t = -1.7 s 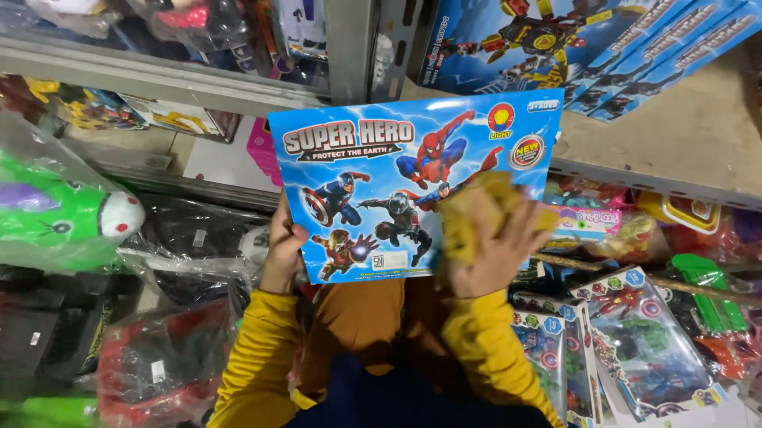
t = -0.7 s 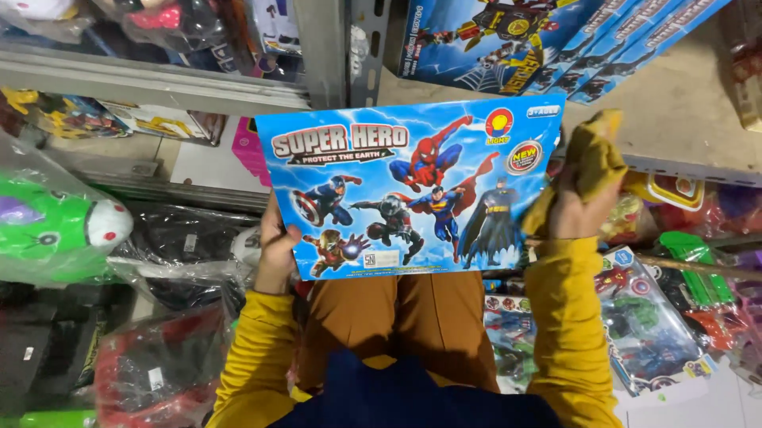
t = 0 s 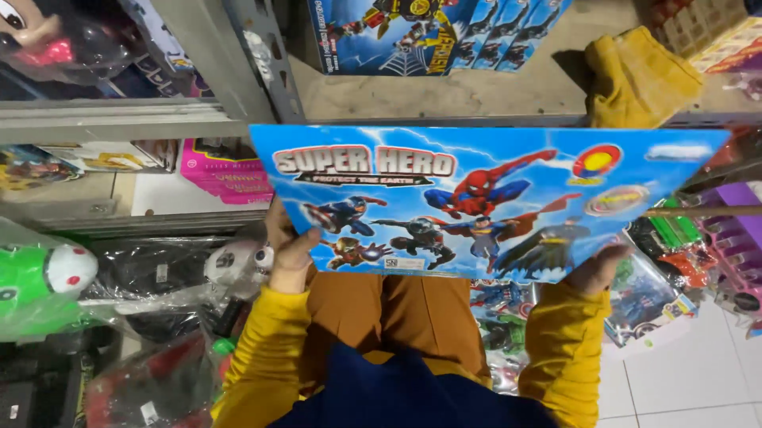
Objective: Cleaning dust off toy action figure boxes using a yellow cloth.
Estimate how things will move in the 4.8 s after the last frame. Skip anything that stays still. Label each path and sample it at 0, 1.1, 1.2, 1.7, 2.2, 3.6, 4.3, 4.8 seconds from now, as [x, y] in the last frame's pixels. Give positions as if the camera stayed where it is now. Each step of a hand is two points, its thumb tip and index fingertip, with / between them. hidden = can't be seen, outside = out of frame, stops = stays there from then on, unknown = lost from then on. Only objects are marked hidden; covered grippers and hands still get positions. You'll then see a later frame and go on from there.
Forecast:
blue Super Hero action figure box: [458, 204] [653, 98] [644, 74] [613, 10] outside [584, 18] hidden hidden
white Avengers action figure box: [502, 327] [502, 327] [502, 327] [502, 327] [502, 327] [502, 327] [502, 327] [520, 322]
left hand: [316, 233]/[308, 189] [566, 176]/[593, 133] [558, 163]/[580, 115] [563, 87]/[564, 45] [541, 65]/[544, 33] [538, 78]/[541, 40] [534, 271]/[537, 275] [498, 250]/[486, 255]
right hand: [616, 235]/[571, 207] [576, 189]/[609, 183] [563, 161]/[626, 140] [565, 61]/[593, 22] [558, 42]/[586, 4] [555, 57]/[582, 17] [568, 298]/[543, 272] [527, 381]/[516, 366]

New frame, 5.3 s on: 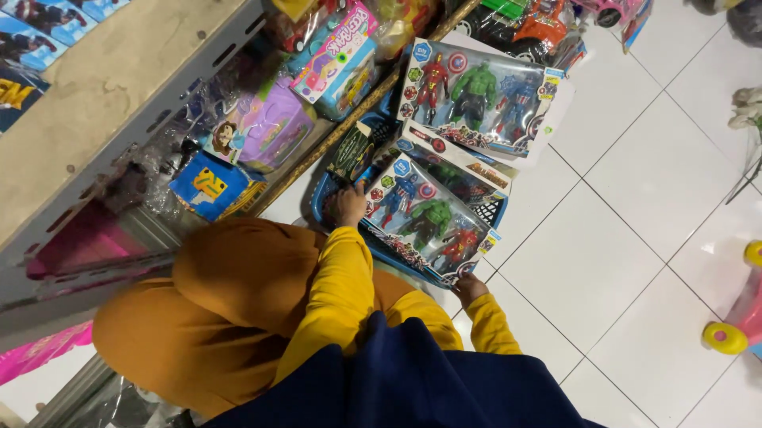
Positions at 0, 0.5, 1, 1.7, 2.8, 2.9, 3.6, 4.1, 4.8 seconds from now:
yellow cloth: outside outside outside outside outside outside [96, 336] [42, 177] [93, 229]
blue Super Hero action figure box: hidden [371, 182] [424, 219] [466, 164] [179, 236] [196, 242] [174, 277] [168, 286] [172, 285]
white Avengers action figure box: [429, 221] [442, 206] [250, 395] stops
left hand: [359, 182]/[355, 192] [364, 192]/[362, 189] [373, 173]/[372, 173] [349, 131]/[338, 109] [38, 387]/outside [57, 382]/outside outside outside outside
right hand: [462, 281]/[462, 271] [468, 274]/[469, 264] [465, 268]/[469, 258] [541, 220]/[548, 215] outside outside [128, 375]/[39, 366] [139, 237]/[40, 203] [120, 348]/[125, 275]

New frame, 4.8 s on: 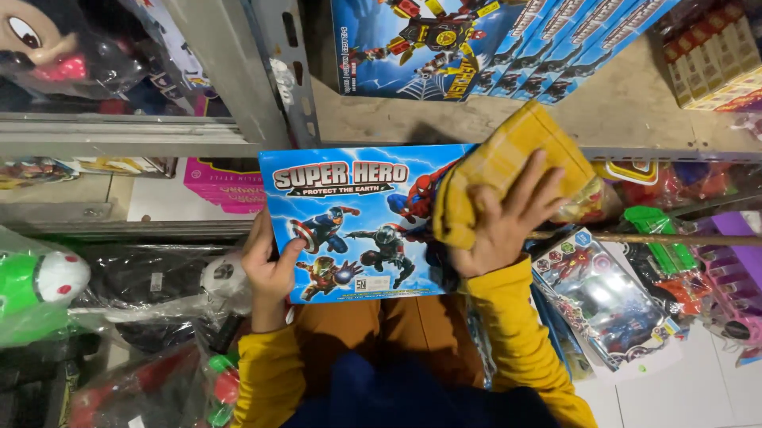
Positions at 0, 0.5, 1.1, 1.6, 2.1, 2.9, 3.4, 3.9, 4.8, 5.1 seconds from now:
yellow cloth: [514, 172] [428, 215] [428, 258] [472, 237] [452, 174] [458, 228] [438, 242] [413, 214] [460, 231] [474, 157]
blue Super Hero action figure box: [393, 224] [396, 223] [388, 222] [384, 220] [378, 218] [372, 220] stops
left hand: [305, 237]/[279, 201] [298, 238]/[268, 202] [288, 238]/[260, 204] [281, 237]/[257, 202] [278, 240]/[251, 204] [265, 245]/[235, 211] [266, 241]/[235, 204] [261, 242]/[235, 207] [265, 246]/[235, 208] [261, 250]/[229, 212]
right hand: [435, 227]/[461, 199] [394, 258]/[389, 202] [396, 302]/[397, 246] [411, 274]/[422, 232] [398, 234]/[395, 178] [402, 272]/[411, 223] [395, 291]/[406, 235] [380, 237]/[387, 191] [399, 268]/[419, 219] [408, 200]/[421, 152]

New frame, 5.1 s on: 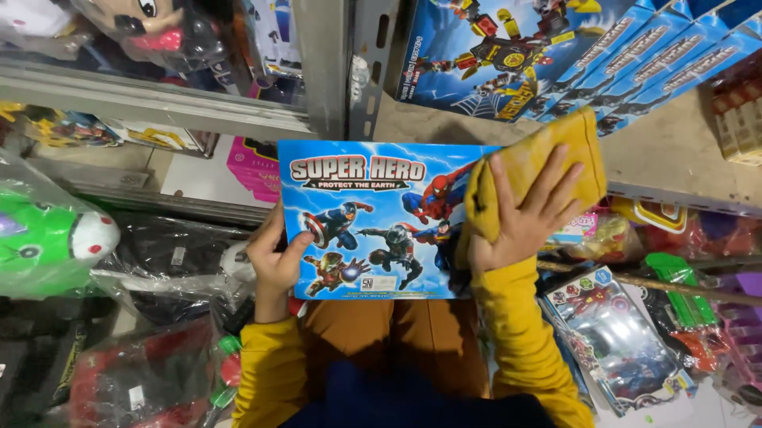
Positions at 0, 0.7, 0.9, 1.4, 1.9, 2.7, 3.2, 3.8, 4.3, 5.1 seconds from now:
yellow cloth: [533, 172] [347, 195] [478, 158] [469, 181] [394, 219] [489, 215] [338, 189] [341, 275] [437, 246] [425, 248]
left hand: [311, 231]/[287, 190] [314, 241]/[308, 214] [304, 233]/[280, 193] [296, 229]/[283, 190] [293, 221]/[281, 188] [300, 229]/[287, 183] [301, 238]/[301, 206] [284, 245]/[289, 182] [292, 234]/[279, 188] [293, 231]/[284, 190]
right hand: [463, 204]/[483, 160] [308, 253]/[283, 201] [397, 190]/[420, 134] [409, 207]/[435, 158] [348, 261]/[346, 216] [431, 225]/[457, 186] [297, 245]/[281, 186] [323, 316]/[297, 279] [392, 279]/[388, 243] [392, 290]/[390, 243]

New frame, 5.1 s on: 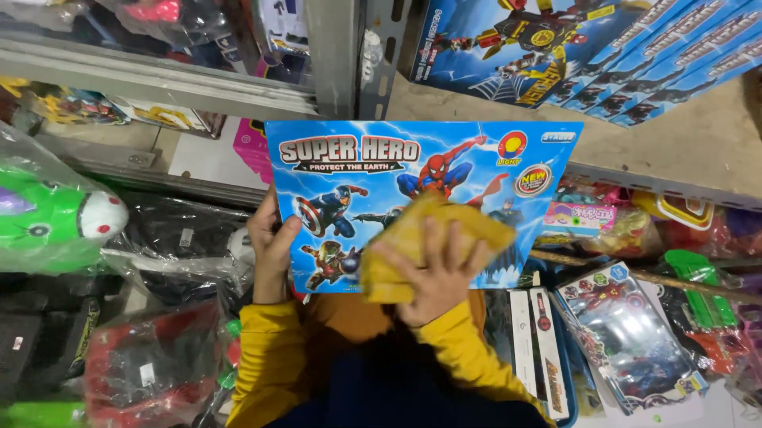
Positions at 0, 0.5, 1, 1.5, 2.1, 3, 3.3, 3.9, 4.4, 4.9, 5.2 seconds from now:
yellow cloth: [431, 244] [466, 146] [503, 151] [417, 262] [459, 224] [485, 138] [430, 206] [389, 131] [339, 261] [419, 253] [419, 326]
blue Super Hero action figure box: [417, 207] [421, 207] [403, 201] [430, 209] [420, 199] [403, 194] [406, 202] [418, 200] [420, 205] [417, 208] [437, 250]
left hand: [297, 221]/[290, 177] [305, 223]/[287, 173] [285, 221]/[267, 177] [311, 221]/[296, 170] [296, 218]/[282, 172] [287, 217]/[271, 172] [294, 219]/[276, 170] [296, 220]/[284, 171] [294, 217]/[283, 175] [330, 264]/[312, 214] [387, 332]/[343, 255]
right hand: [395, 285]/[395, 237] [378, 201]/[382, 140] [444, 189]/[460, 136] [387, 296]/[394, 251] [410, 263]/[414, 216] [406, 176]/[491, 124] [383, 245]/[373, 207] [334, 207]/[302, 150] [313, 299]/[301, 259] [370, 294]/[378, 246] [349, 381]/[400, 319]

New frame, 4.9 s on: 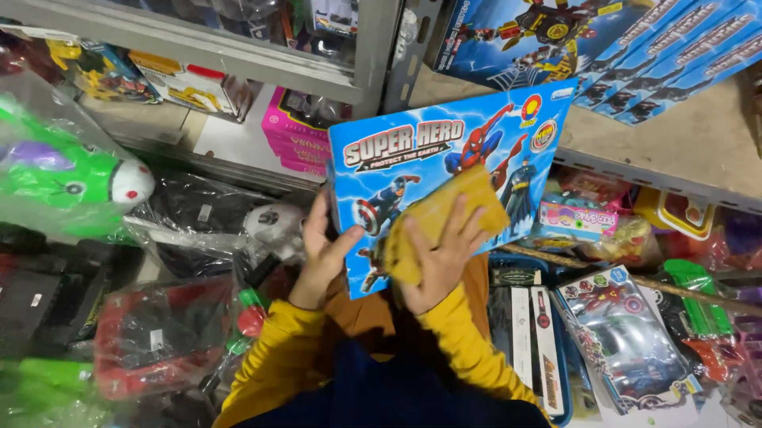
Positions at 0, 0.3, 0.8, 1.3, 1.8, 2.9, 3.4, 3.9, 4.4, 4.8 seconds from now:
yellow cloth: [445, 224] [446, 285] [567, 383] [717, 401] [588, 184] [676, 237] [578, 190] [556, 209] [552, 227] [547, 231]
blue Super Hero action figure box: [446, 181] [470, 211] [590, 282] [612, 250] [450, 179] [424, 175] [436, 172] [426, 169] [429, 177] [432, 172]
left hand: [360, 227]/[345, 180] [416, 286]/[381, 209] [479, 364]/[552, 323] [468, 187]/[460, 138] [349, 204]/[330, 165] [330, 203]/[301, 167] [335, 208]/[311, 171] [331, 204]/[302, 167] [335, 205]/[309, 167] [337, 202]/[311, 164]
right hand: [394, 260]/[407, 213] [373, 336]/[431, 273] [487, 359]/[556, 312] [629, 379]/[641, 354] [582, 208]/[617, 185] [743, 221]/[697, 190] [538, 183]/[636, 154] [501, 210]/[563, 184] [537, 221]/[573, 199] [519, 225]/[555, 199]

